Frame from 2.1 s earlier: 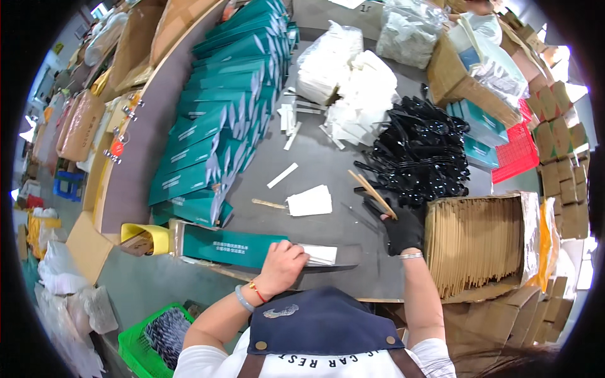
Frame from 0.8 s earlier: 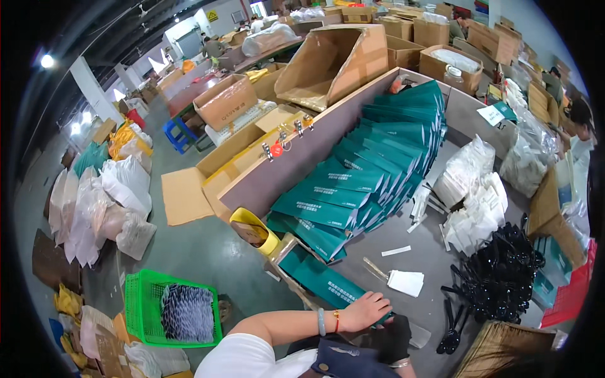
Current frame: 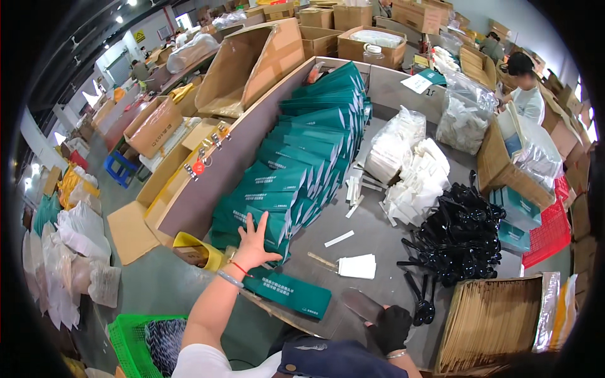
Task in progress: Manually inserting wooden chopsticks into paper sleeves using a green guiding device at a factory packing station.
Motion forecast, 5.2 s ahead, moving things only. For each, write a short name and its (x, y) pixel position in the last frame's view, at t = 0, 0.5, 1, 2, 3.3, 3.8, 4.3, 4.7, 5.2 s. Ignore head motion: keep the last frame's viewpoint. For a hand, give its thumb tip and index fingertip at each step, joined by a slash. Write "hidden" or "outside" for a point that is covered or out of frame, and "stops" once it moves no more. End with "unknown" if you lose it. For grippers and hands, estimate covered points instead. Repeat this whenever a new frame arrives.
green paper sleeve: (260, 200) (279, 168) hidden hidden hidden hidden hidden hidden hidden
green paper sleeve: (286, 292) (286, 292) (286, 292) (286, 292) (286, 292) (282, 288) (295, 292) (293, 294) (251, 237)
pile of green paper sleeves: (302, 156) (317, 131) (309, 156) stops
pair of wooden chopsticks: hidden hidden hidden hidden (404, 277) (352, 312) (353, 315) hidden hidden
black plastic spoon: hidden hidden hidden hidden (424, 287) (354, 306) (346, 305) hidden hidden
folded white napkin: hidden hidden hidden (357, 267) (353, 312) (341, 313) hidden hidden hidden
left hand: (278, 257)/(265, 210) (313, 202)/(300, 159) (287, 251)/(290, 229) (329, 243)/(324, 239) (339, 315)/(343, 305) (321, 323)/(332, 303) (332, 322)/(344, 297) (331, 316)/(346, 308) (320, 299)/(311, 268)
right hand: (367, 326)/(384, 310) (367, 329)/(384, 312) (373, 325)/(388, 305) (465, 326)/(474, 325) (414, 300)/(419, 296) (373, 325)/(374, 310) (370, 322)/(371, 318) (352, 326)/(364, 303) (375, 329)/(390, 307)

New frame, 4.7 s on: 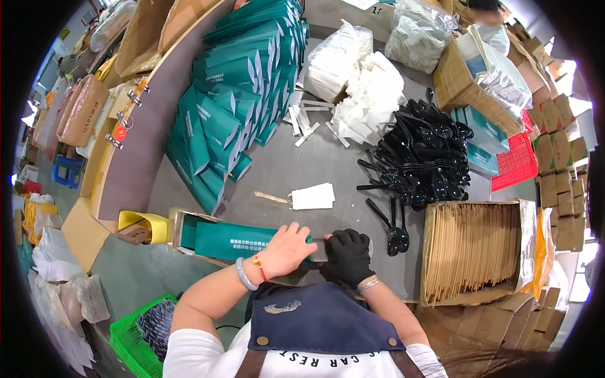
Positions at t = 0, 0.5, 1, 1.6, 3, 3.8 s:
metal guide scoop: (323, 249) (332, 244) (306, 244) (326, 243) (326, 249) (326, 249)
green paper sleeve: (251, 243) (190, 192) stops
green paper sleeve: hidden (228, 238) (234, 234) (247, 231) stops
bunch of white toothpick packets: (302, 117) (302, 117) (302, 117) (303, 120) (311, 160) (296, 160)
left hand: (297, 258)/(312, 247) (281, 241)/(263, 209) (288, 246)/(269, 210) (321, 135)/(318, 116) (323, 154)/(322, 141) (301, 208)/(301, 199)
right hand: (323, 265)/(330, 237) (348, 265)/(360, 238) (303, 264)/(308, 234) (344, 249)/(356, 229) (374, 244)/(381, 229) (454, 268)/(457, 269)

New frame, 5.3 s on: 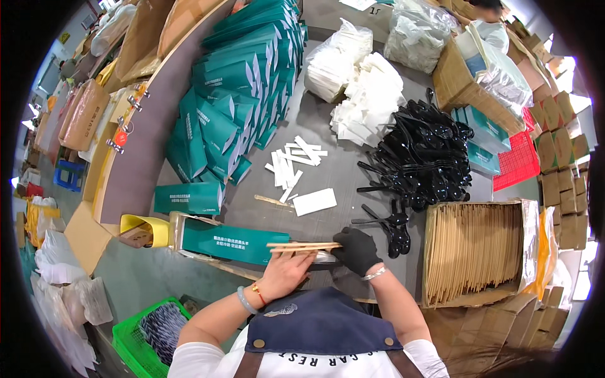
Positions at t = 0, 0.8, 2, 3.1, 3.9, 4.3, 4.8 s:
metal guide scoop: (323, 258) (323, 258) (302, 253) (324, 252) (324, 252) (324, 252) (346, 244)
green paper sleeve: (233, 243) (249, 245) (190, 190) stops
green paper sleeve: hidden hidden (230, 240) (233, 243) (233, 243) (238, 243) (253, 245)
pair of wooden chopsticks: (304, 247) (321, 257) hidden hidden hidden hidden hidden
pair of wooden chopsticks: hidden hidden hidden (409, 201) (364, 225) (316, 255) hidden
black plastic spoon: hidden (378, 220) (378, 220) (378, 220) (328, 246) (317, 245) hidden
folded white napkin: (315, 201) (315, 201) (315, 201) (323, 215) (314, 254) (307, 257) hidden
left hand: (306, 275)/(314, 256) (302, 267)/(310, 238) (289, 245)/(271, 215) (306, 227)/(303, 219) (293, 273)/(301, 252) (289, 268)/(292, 238) (303, 256)/(317, 237)
right hand: (332, 251)/(335, 246) (326, 262)/(327, 255) (306, 269)/(316, 243) (426, 239)/(429, 233) (356, 241)/(357, 234) (342, 262)/(335, 248) (316, 262)/(325, 242)

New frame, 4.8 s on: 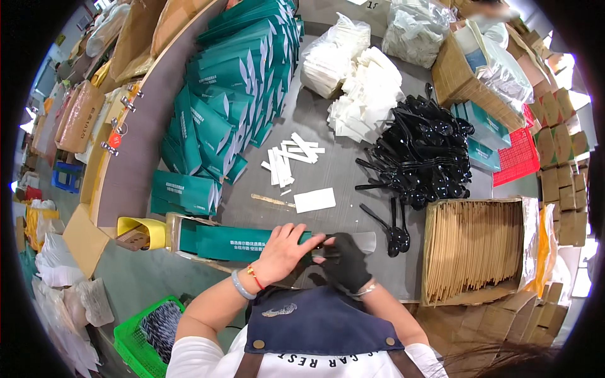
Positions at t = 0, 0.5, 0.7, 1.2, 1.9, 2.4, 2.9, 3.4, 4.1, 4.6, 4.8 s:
metal guide scoop: (345, 243) (342, 234) (328, 246) (301, 251) (323, 251) (323, 251) (323, 251) (323, 251) (319, 252) (327, 246) (322, 254)
green paper sleeve: (251, 245) (183, 177) (183, 177) (183, 177) (183, 177) (183, 177) (183, 177) (183, 177) (183, 177) hidden hidden
green paper sleeve: hidden (231, 242) (231, 242) (231, 242) (231, 242) (231, 242) (231, 242) (236, 243) (242, 245) (185, 161) (185, 161)
pair of wooden chopsticks: hidden hidden hidden hidden hidden (379, 213) (323, 242) (327, 252) hidden hidden hidden
black plastic spoon: (380, 224) (380, 224) (380, 224) (380, 224) (380, 224) (355, 231) (329, 238) (303, 244) hidden hidden hidden
folded white napkin: (315, 200) (315, 200) (315, 200) (315, 200) (318, 198) (331, 238) (322, 253) hidden hidden hidden hidden
left hand: (301, 255)/(316, 235) (234, 202)/(234, 184) (284, 251)/(264, 216) (289, 225)/(274, 199) (298, 202)/(295, 196) (313, 238)/(310, 228) (303, 273)/(314, 254) (291, 267)/(293, 234) (287, 260)/(299, 250) (288, 250)/(266, 218) (287, 250)/(263, 216)
right hand: (314, 261)/(323, 241) (357, 259)/(370, 231) (344, 266)/(355, 240) (305, 260)/(312, 236) (456, 261)/(458, 265) (392, 229)/(398, 225) (332, 250)/(335, 241) (325, 260)/(316, 244) (324, 266)/(331, 241) (345, 264)/(355, 238) (340, 270)/(348, 244)

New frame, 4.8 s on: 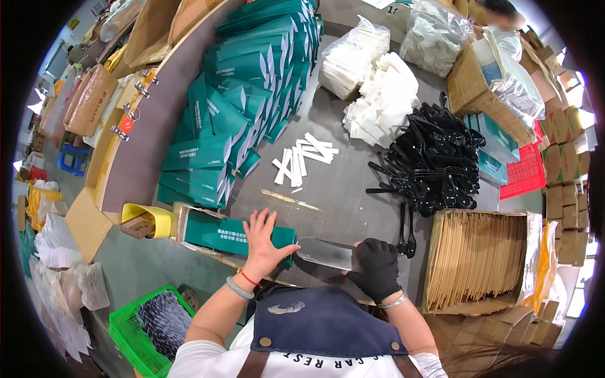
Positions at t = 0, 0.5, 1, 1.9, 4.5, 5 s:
bunch of white napkins: (372, 122) (372, 122) (371, 116) (337, 179) (354, 170) (354, 170)
left hand: (295, 248)/(273, 213) (365, 154)/(345, 122) (388, 119)/(364, 102) (323, 198)/(314, 166) unknown
right hand: (346, 271)/(356, 246) (358, 256)/(371, 241) (358, 260)/(370, 248) (361, 259)/(372, 248) (450, 244)/(455, 243) (463, 263)/(468, 262)

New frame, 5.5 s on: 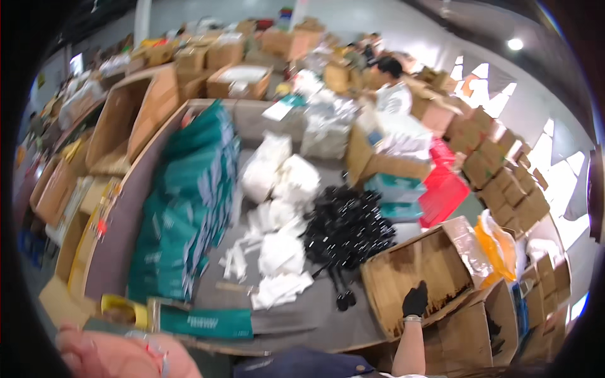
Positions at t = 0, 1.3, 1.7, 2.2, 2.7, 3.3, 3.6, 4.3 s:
pair of wooden chopsticks: hidden (319, 236) (320, 242) (309, 240) (305, 244) (319, 248) (320, 250) (337, 261)
right hand: (415, 286)/(418, 287) (331, 253)/(341, 249) (332, 261)/(340, 255) (321, 258)/(330, 253) (319, 257)/(326, 250) (338, 269)/(342, 255) (340, 266)/(343, 252) (355, 277)/(362, 265)

